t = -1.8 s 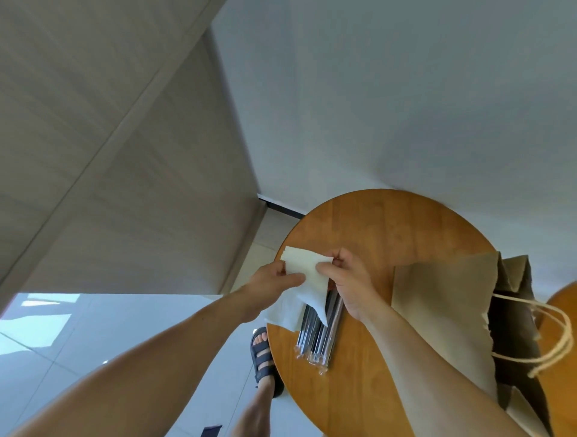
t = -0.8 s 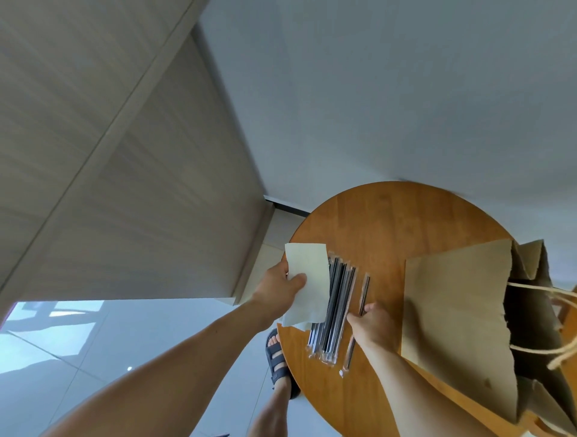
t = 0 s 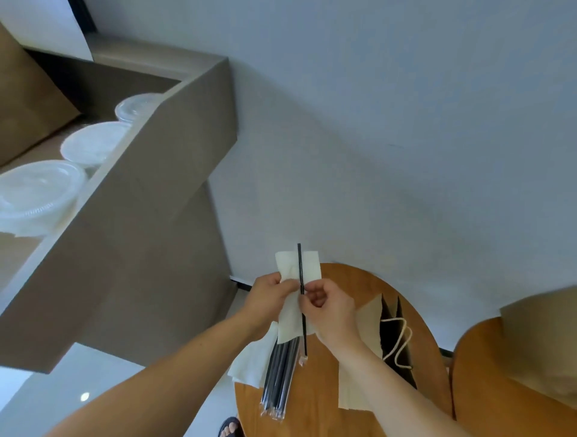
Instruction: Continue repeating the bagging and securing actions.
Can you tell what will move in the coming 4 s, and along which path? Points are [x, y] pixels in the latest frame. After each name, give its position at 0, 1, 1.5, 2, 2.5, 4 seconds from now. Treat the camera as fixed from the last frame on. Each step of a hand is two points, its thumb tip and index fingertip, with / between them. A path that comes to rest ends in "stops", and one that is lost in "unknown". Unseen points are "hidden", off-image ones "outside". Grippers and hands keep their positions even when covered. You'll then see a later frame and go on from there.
white paper napkin: [297, 293] [413, 285] [435, 274] [446, 260] [400, 318] [385, 367]
wrapped black straw: [302, 300] [415, 289] [432, 271] [443, 261] [399, 315] [389, 363]
brown paper bag: [379, 350] [379, 350] [379, 350] [379, 350] [383, 366] [385, 363]
left hand: [297, 284]/[303, 285] [425, 255]/[420, 250] [442, 248]/[441, 251] [378, 361]/[362, 328] [356, 335]/[355, 356] [372, 347]/[364, 344]
right hand: [298, 297]/[304, 290] [408, 291]/[410, 274] [420, 278]/[428, 263] [437, 266]/[442, 260] [399, 322]/[401, 306] [390, 323]/[397, 304]

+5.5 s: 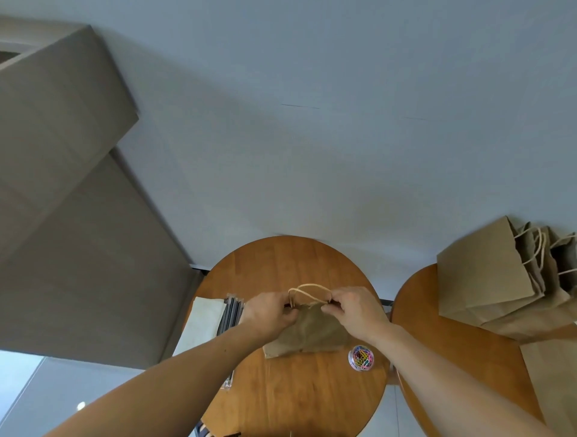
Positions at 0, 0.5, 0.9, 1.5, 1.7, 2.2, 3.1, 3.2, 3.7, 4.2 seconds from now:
brown paper bag: [307, 326] [312, 321] [319, 317] [320, 317] [316, 321] [303, 328] stops
yellow paper clip: hidden hidden hidden hidden [352, 336] [307, 305] hidden hidden hidden hidden
right hand: [320, 305]/[323, 305] [379, 310]/[374, 308] [363, 352]/[364, 354] [361, 349]/[359, 350] [350, 344]/[348, 336] [311, 311]/[307, 308] [307, 294]/[303, 292] [307, 294]/[303, 293] [307, 299]/[309, 300] [307, 301]/[309, 300]

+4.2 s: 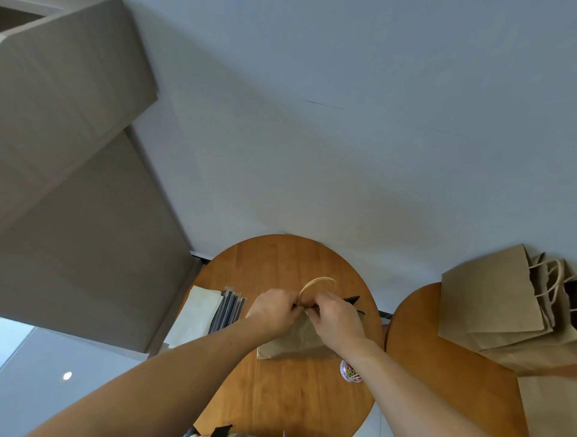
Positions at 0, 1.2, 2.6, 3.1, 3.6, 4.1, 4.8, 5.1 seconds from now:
brown paper bag: [302, 332] [292, 306] outside outside outside outside stops
yellow paper clip: hidden [282, 288] hidden outside outside outside hidden hidden
left hand: [300, 303]/[299, 311] [235, 293]/[235, 306] unknown
right hand: [307, 306]/[309, 305] [336, 288]/[335, 287] unknown

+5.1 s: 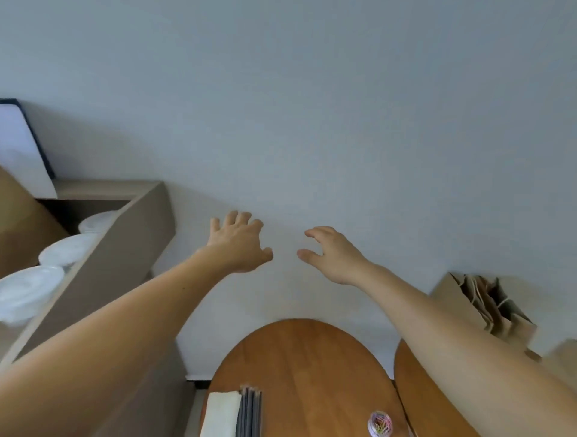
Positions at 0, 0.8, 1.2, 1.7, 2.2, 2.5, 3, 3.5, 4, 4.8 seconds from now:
brown paper bag: [561, 362] [561, 362] outside outside [524, 399] [395, 384] [329, 377] [329, 381] [322, 380] [312, 385]
left hand: [272, 248]/[258, 221] [487, 324]/[474, 297] outside/[555, 340] [566, 380]/[543, 355] [465, 363]/[440, 337] [359, 363]/[340, 340] [323, 382]/[301, 369] [341, 379]/[309, 373] [292, 391]/[291, 396] [303, 381]/[285, 360]
right hand: [298, 249]/[307, 230] [552, 356]/[557, 364] outside outside [525, 375]/[541, 387] [411, 361]/[422, 373] [341, 379]/[347, 389] [336, 378]/[338, 380] [334, 371]/[345, 379] [325, 379]/[338, 373]

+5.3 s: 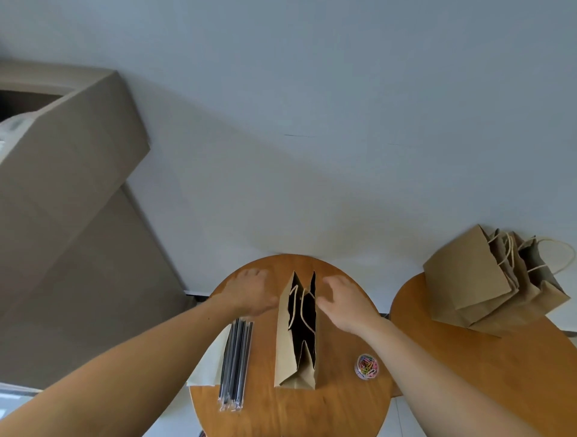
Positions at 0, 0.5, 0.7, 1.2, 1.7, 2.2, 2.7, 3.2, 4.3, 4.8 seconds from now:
brown paper bag: [297, 333] [297, 333] [297, 333] [297, 333] [297, 333] [297, 333] [297, 333] [297, 333] [309, 340] [310, 339]
clear lidded plastic cup: hidden outside outside outside outside outside [107, 93] [305, 218] [305, 305] [296, 327]
left hand: [276, 298]/[268, 269] [216, 288]/[204, 265] [194, 259]/[181, 231] outside outside outside [49, 79]/[33, 40] [271, 271]/[267, 240] [274, 316]/[275, 328] [269, 322]/[271, 330]
right hand: [317, 294]/[321, 274] [236, 268]/[242, 253] [214, 248]/[221, 233] [52, 121]/[65, 97] outside outside [74, 97]/[80, 21] [294, 223]/[306, 179] [307, 326]/[288, 279] [306, 345]/[287, 305]

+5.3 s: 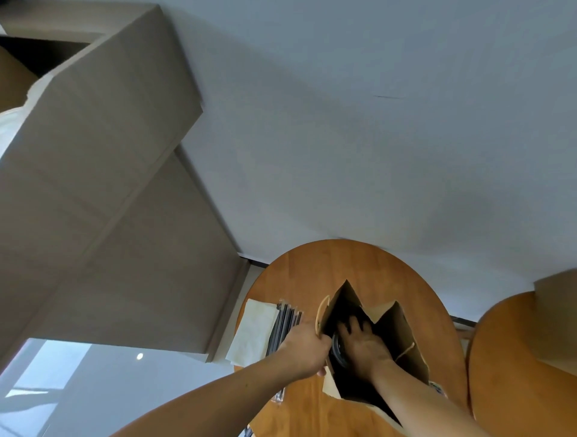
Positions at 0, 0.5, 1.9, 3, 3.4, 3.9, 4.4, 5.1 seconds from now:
brown paper bag: [371, 356] [374, 361] [352, 347] stops
white paper napkin: [252, 333] [252, 333] [252, 333] [251, 331] [248, 330] [246, 330] [248, 332] [256, 289]
wrapped black straw: hidden hidden hidden hidden hidden hidden [291, 356] [261, 292]
left hand: [326, 335]/[328, 344] [349, 350]/[338, 337] [232, 323]/[231, 309] [230, 333]/[228, 319] [232, 332]/[231, 319] [244, 323]/[247, 326] [248, 328]/[249, 331] [255, 287]/[264, 284]
right hand: [348, 357]/[338, 319] [371, 368]/[377, 364] [254, 339]/[264, 352] [268, 334]/[272, 347] [258, 338]/[262, 345] [265, 334]/[268, 337] [292, 351]/[291, 362] [258, 295]/[261, 290]

